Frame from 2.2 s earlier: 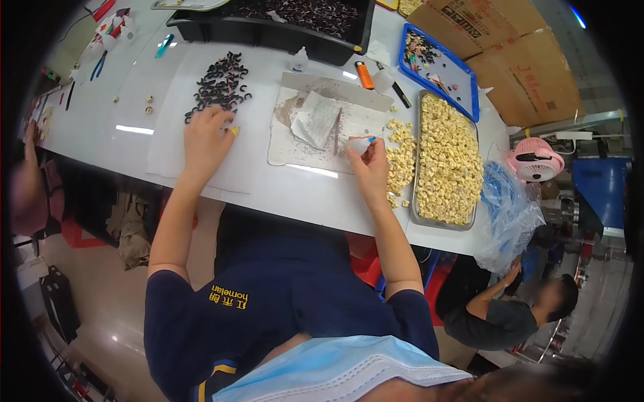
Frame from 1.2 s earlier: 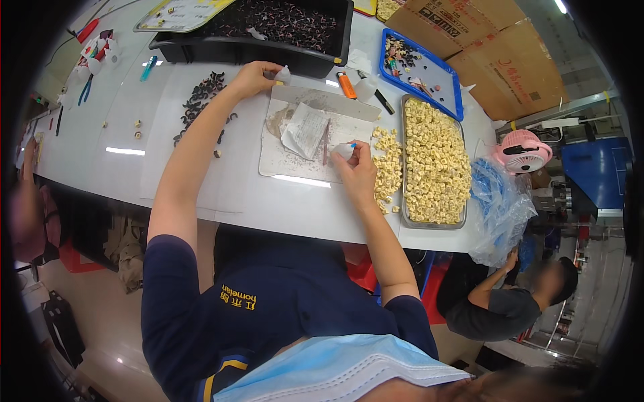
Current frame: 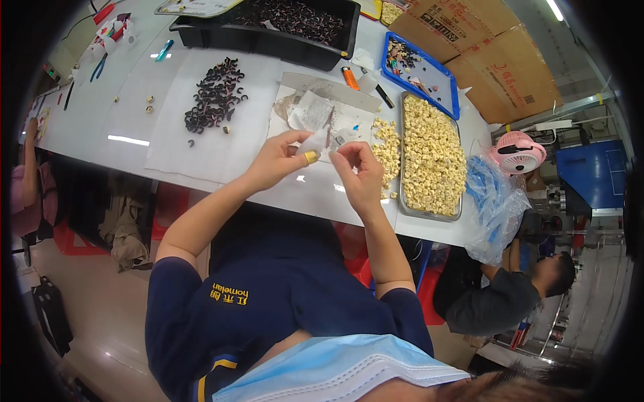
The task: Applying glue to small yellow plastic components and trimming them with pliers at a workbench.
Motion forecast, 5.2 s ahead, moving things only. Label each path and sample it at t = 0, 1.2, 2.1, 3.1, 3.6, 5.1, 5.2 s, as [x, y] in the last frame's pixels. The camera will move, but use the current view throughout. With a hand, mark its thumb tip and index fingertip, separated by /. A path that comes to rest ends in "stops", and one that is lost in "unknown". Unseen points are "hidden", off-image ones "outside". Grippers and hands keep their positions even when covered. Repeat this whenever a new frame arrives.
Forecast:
translucent white glue bottle: [314, 144] [339, 163] [319, 188] [319, 197] [321, 195] [310, 168] [314, 159]
left hand: [313, 157]/[318, 140] [330, 186]/[338, 154] [325, 197]/[329, 183] [320, 210]/[327, 207] [324, 215]/[339, 202] [316, 178]/[319, 165] [316, 169]/[314, 161]
right hand: [335, 155]/[341, 153] [349, 147]/[360, 158] [319, 179]/[341, 191] [316, 191]/[343, 195] [319, 188]/[344, 190] [304, 165]/[318, 171] [301, 161]/[319, 168]

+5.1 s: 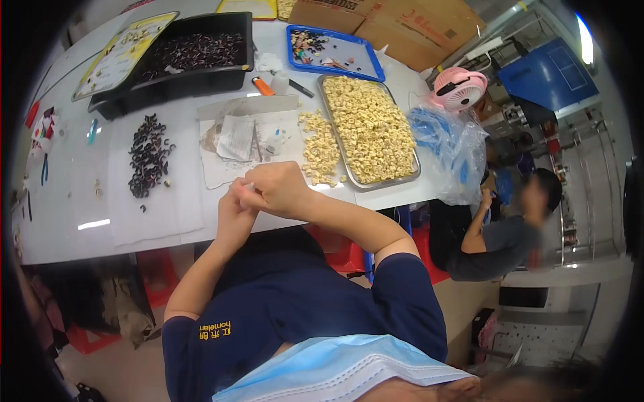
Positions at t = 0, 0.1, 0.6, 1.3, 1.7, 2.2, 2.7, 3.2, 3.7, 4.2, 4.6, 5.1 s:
translucent white glue bottle: [247, 188] [247, 178] [258, 175] [225, 186] [216, 199] [214, 200] [220, 196] [235, 191] [201, 207] [193, 206] [207, 207] [212, 207]
crumpled pink wipe: [328, 61] [328, 61] [328, 61] [328, 61] [328, 61] [328, 61] [296, 112] [264, 173] [236, 185] [232, 183] [245, 186] [249, 198]
left hand: [261, 193]/[259, 180] [258, 185]/[254, 178] [268, 180]/[265, 180] [243, 185]/[236, 188] [232, 191]/[222, 194] [231, 193]/[222, 194] [236, 190]/[228, 192] [259, 188]/[247, 188] [228, 203]/[218, 201] [216, 200]/[208, 201] [230, 200]/[219, 198] [239, 205]/[229, 202]
right hand: [241, 187]/[257, 187] [237, 184]/[257, 183] [245, 172]/[263, 176] [304, 63]/[308, 77] [289, 55]/[286, 52] [299, 45]/[298, 43] [351, 45]/[353, 45] [254, 171]/[253, 167] [230, 192]/[226, 186] [243, 178]/[241, 176] [243, 178]/[239, 177] [249, 201]/[248, 193]

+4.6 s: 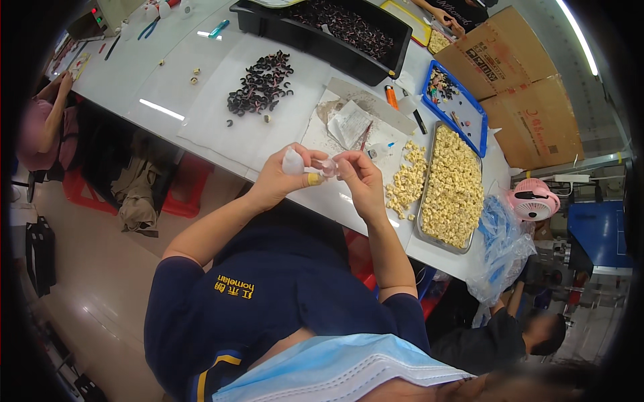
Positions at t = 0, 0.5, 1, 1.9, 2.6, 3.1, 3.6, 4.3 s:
translucent white glue bottle: [293, 163] [296, 166] [248, 127] [316, 177] [285, 163] [308, 171] [295, 164] [288, 155]
crumpled pink wipe: [328, 168] [324, 180] [361, 198] [338, 188] [338, 190] [334, 195] [330, 182] [328, 178]
left hand: [318, 171]/[309, 163] [320, 180]/[314, 172] [277, 130]/[271, 126] [335, 189]/[328, 182] [309, 177]/[303, 167] [326, 183]/[322, 185] [318, 173]/[312, 170] [312, 163]/[305, 156]
right hand: [341, 161]/[336, 158] [331, 183]/[334, 175] [367, 191]/[367, 185] [345, 182]/[347, 189] [363, 185]/[362, 188] [343, 194]/[343, 179] [337, 189]/[338, 179] [350, 190]/[356, 189]

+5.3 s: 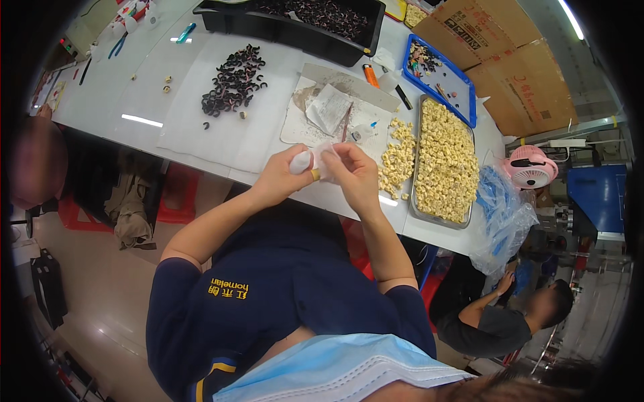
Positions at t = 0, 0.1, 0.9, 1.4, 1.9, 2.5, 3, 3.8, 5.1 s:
translucent white glue bottle: [301, 163] [301, 163] hidden hidden hidden hidden [320, 149] [314, 158] [335, 171]
crumpled pink wipe: [323, 159] [313, 173] [322, 136] [316, 147] [302, 139] [317, 150] [339, 152] [339, 159] [367, 190]
left hand: [316, 174]/[311, 167] [318, 174]/[318, 156] [325, 157]/[321, 140] [324, 151]/[316, 139] [321, 145]/[318, 132] [337, 180]/[338, 164] [338, 172]/[344, 147] [334, 173]/[334, 165] [356, 185]/[357, 174]
right hand: [330, 155]/[328, 151] [323, 160]/[315, 150] [314, 139]/[329, 145] [309, 153]/[321, 148] [310, 135]/[325, 142] [320, 152]/[326, 153] [347, 155]/[349, 147] [345, 168]/[343, 157] [389, 192]/[388, 183]

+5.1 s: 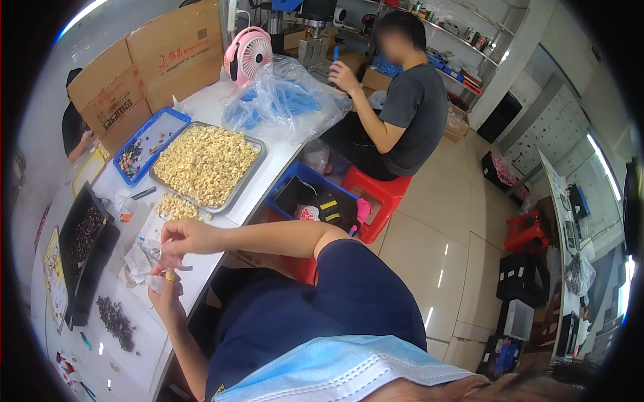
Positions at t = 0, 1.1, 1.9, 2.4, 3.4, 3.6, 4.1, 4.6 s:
translucent white glue bottle: [157, 284] [162, 291] [188, 278] [199, 273] [191, 282] [184, 280] [163, 293] [158, 295]
crumpled pink wipe: [171, 264] [166, 274] [187, 265] [171, 270] [153, 298] [146, 296] [142, 281] [143, 285]
left hand: [169, 271]/[166, 266] [170, 286]/[166, 282] [200, 274]/[197, 269] [202, 280]/[196, 269] [193, 290]/[185, 280] [185, 286]/[177, 277] [157, 294]/[166, 280] [152, 300]/[157, 283]
right hand: [166, 252]/[165, 248] [171, 271]/[172, 269] [184, 269]/[189, 263] [192, 270]/[215, 272] [192, 282]/[202, 270] [187, 276]/[194, 265] [177, 261]/[174, 249] [176, 256]/[166, 248]

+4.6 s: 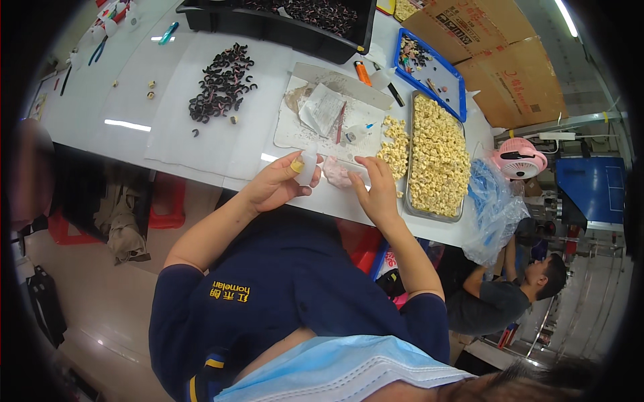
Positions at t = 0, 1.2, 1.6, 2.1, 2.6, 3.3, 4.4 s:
translucent white glue bottle: [306, 167] [332, 176] hidden hidden hidden [317, 176] [289, 190]
blue-handled pliers: [100, 49] [100, 49] [100, 49] [100, 49] [100, 58] [71, 99] [304, 158]
left hand: [299, 162]/[319, 159] [114, 65]/[108, 57] [116, 54]/[113, 49] [116, 56]/[109, 53] [105, 68]/[105, 69] [77, 111]/[78, 99] [287, 202]/[297, 187]
right hand: [355, 173]/[361, 158] [314, 181]/[318, 170] [314, 187]/[320, 176] [315, 192]/[321, 179] [312, 189]/[317, 177] [305, 178]/[309, 167] [310, 170]/[317, 135]

